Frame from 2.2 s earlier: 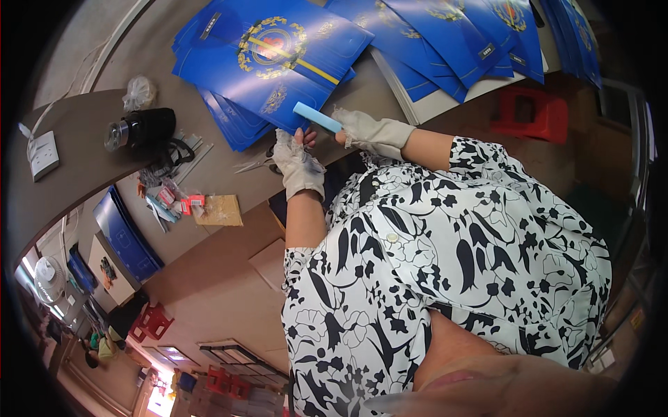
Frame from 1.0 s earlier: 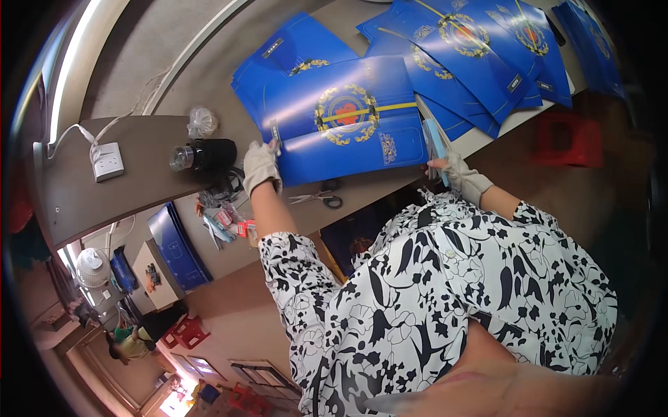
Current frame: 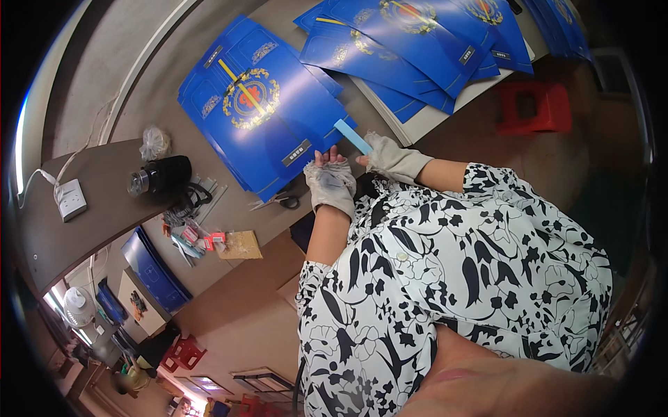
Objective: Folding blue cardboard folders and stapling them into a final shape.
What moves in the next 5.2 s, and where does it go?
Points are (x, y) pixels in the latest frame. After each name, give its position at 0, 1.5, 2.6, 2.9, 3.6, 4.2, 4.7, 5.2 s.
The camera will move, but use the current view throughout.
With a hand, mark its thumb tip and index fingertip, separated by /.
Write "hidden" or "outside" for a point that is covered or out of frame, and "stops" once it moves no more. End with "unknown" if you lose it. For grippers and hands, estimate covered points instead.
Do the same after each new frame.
light blue stapler: (355, 138) (386, 130) (368, 140) (370, 135) (340, 172) (354, 151) (368, 152) (368, 152)
blue cardboard folder with gold emblem: (257, 106) (307, 62) (391, 41) stops
blue cardboard folder with gold emblem: (243, 61) (243, 61) (274, 122) (278, 118) (286, 104) (254, 103) (256, 104) (253, 99)
left hand: (313, 152)/(320, 150) (341, 121)/(331, 120) (323, 177)/(315, 157) (310, 179)/(285, 170) (314, 181)/(304, 172) (285, 172)/(262, 173) (304, 160)/(286, 141) (300, 162)/(294, 144)
right hand: (359, 162)/(368, 145) (391, 148)/(392, 141) (375, 157)/(382, 148) (377, 154)/(380, 139) (352, 192)/(354, 174) (375, 157)/(369, 139) (324, 128)/(299, 112) (319, 127)/(295, 108)

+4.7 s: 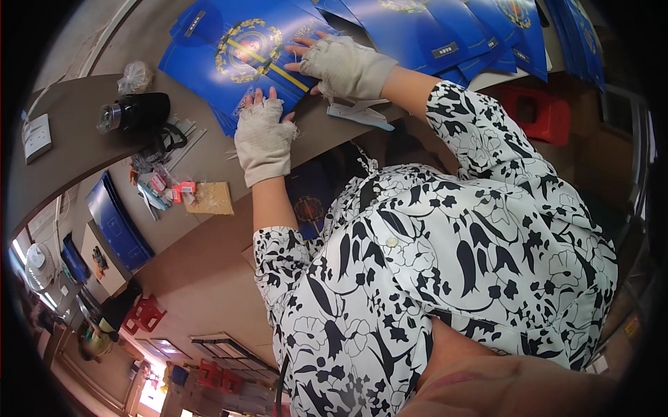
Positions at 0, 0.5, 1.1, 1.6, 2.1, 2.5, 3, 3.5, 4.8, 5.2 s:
blue cardboard folder with gold emblem: (247, 50) (245, 42) (247, 43) (248, 43) (247, 45) (248, 44) (251, 44) (275, 30) (251, 52) (266, 52)
left hand: (288, 113)/(272, 89) (283, 114)/(281, 94) (285, 120)/(284, 102) (290, 123)/(288, 107) (294, 126)/(290, 107) (295, 125)/(293, 101) (302, 125)/(300, 104) (333, 129)/(330, 102) (299, 124)/(298, 105) (258, 134)/(250, 135)
right hand: (316, 83)/(293, 62) (310, 81)/(289, 57) (307, 91)/(290, 68) (310, 90)/(293, 66) (307, 92)/(291, 64) (302, 93)/(287, 63) (303, 101)/(283, 78) outside (311, 99)/(315, 110) (318, 96)/(317, 106)

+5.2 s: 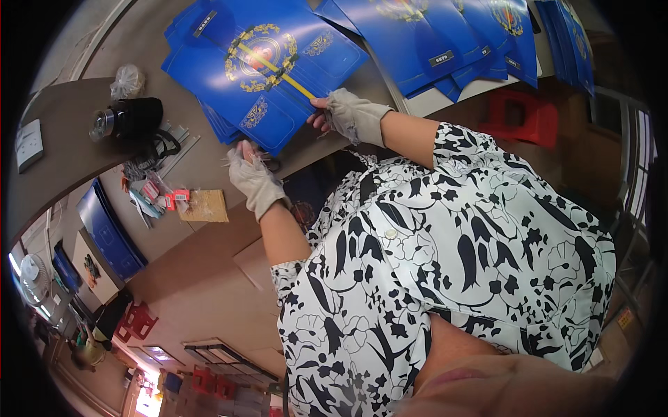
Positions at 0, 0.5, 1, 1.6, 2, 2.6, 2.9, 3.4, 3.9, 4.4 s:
blue cardboard folder with gold emblem: (260, 57) (255, 53) (242, 59) (248, 62) (252, 64) stops
left hand: (251, 140)/(244, 140) (259, 136)/(259, 138) (287, 92)/(275, 72) (308, 83)/(305, 62) (311, 85)/(309, 65) (313, 86)/(311, 66) (311, 89)/(309, 68) stops
right hand: (311, 101)/(310, 111) (315, 96)/(320, 107) (332, 67)/(327, 64) (338, 78)/(328, 70) (336, 77)/(331, 72) (340, 88)/(341, 80) (337, 81)/(335, 74) (326, 76)/(324, 69) (335, 83)/(332, 79) (333, 91)/(334, 87)

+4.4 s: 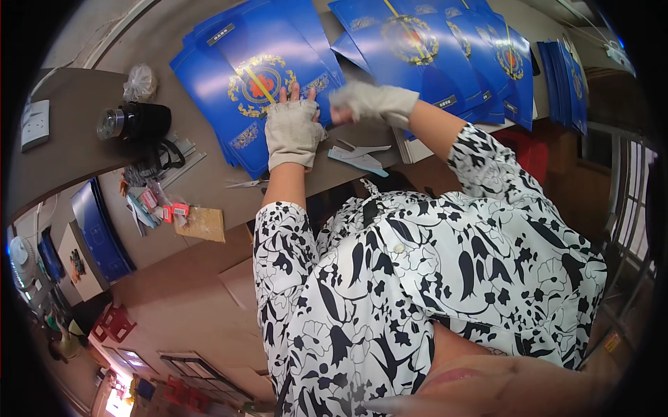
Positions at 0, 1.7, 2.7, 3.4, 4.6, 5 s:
blue cardboard folder with gold emblem: (262, 84) (269, 67) (277, 58) (279, 60) (285, 55) (285, 58)
left hand: (311, 115)/(310, 94) (278, 147)/(276, 123) (283, 149)/(284, 129) (290, 154)/(292, 134) (298, 153)/(299, 131) (300, 155)/(300, 130)
right hand: (335, 119)/(336, 114) (302, 123)/(293, 84) (305, 126)/(293, 94) (311, 130)/(296, 104) (315, 129)/(289, 104) (317, 133)/(294, 105)

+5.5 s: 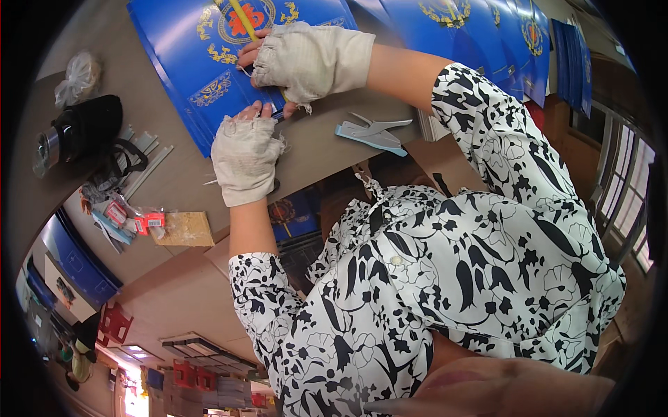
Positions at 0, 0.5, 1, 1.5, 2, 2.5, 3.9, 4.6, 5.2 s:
light blue stapler: (372, 136) (372, 136) (372, 136) (372, 136) (372, 136) (372, 136) (372, 136) (372, 136) (344, 146)
blue cardboard folder with gold emblem: (246, 21) (247, 20) (245, 21) (243, 25) (253, 23) (240, 21) (295, 5) (274, 12) (228, 42)
left hand: (271, 135)/(272, 108) (272, 135)/(278, 107) (275, 128)/(275, 106) (273, 136)/(272, 115) (240, 116)/(230, 93) (278, 78)/(256, 46) (326, 100)/(308, 57) (308, 92)/(291, 54) (270, 96)/(242, 70)
right hand: (289, 105)/(260, 76) (282, 107)/(257, 73) (283, 110)/(262, 70) (281, 127)/(250, 88) (270, 72)/(251, 41) (275, 74)/(243, 35) unknown

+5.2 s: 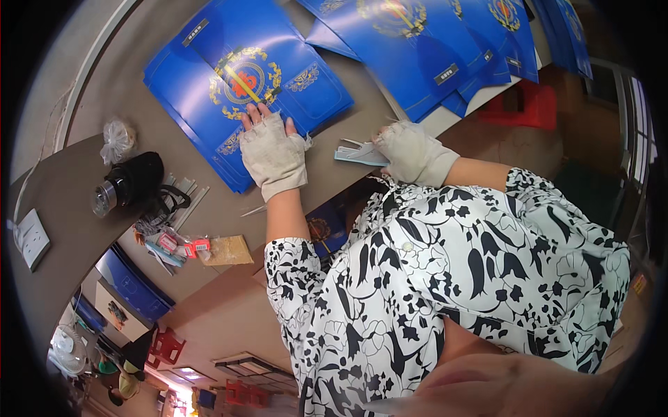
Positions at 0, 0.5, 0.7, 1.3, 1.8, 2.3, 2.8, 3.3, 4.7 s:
light blue stapler: (364, 155) (364, 141) (354, 131) (349, 115) (346, 104) (350, 102) (344, 103) (321, 138) hidden
blue cardboard folder with gold emblem: (244, 83) (257, 92) (253, 94) (253, 92) (254, 89) (255, 87) (259, 81) (241, 86) (229, 78)
left hand: (291, 123)/(262, 104) (305, 151)/(287, 116) (305, 143)/(286, 114) (310, 135)/(286, 108) unknown
right hand: (385, 164)/(383, 141) (379, 164)/(380, 146) (368, 153)/(365, 134) (361, 139)/(356, 122) (351, 131)/(359, 120) (354, 127)/(361, 116) (352, 130)/(354, 115) (336, 164)/(337, 144) (302, 123)/(298, 121)

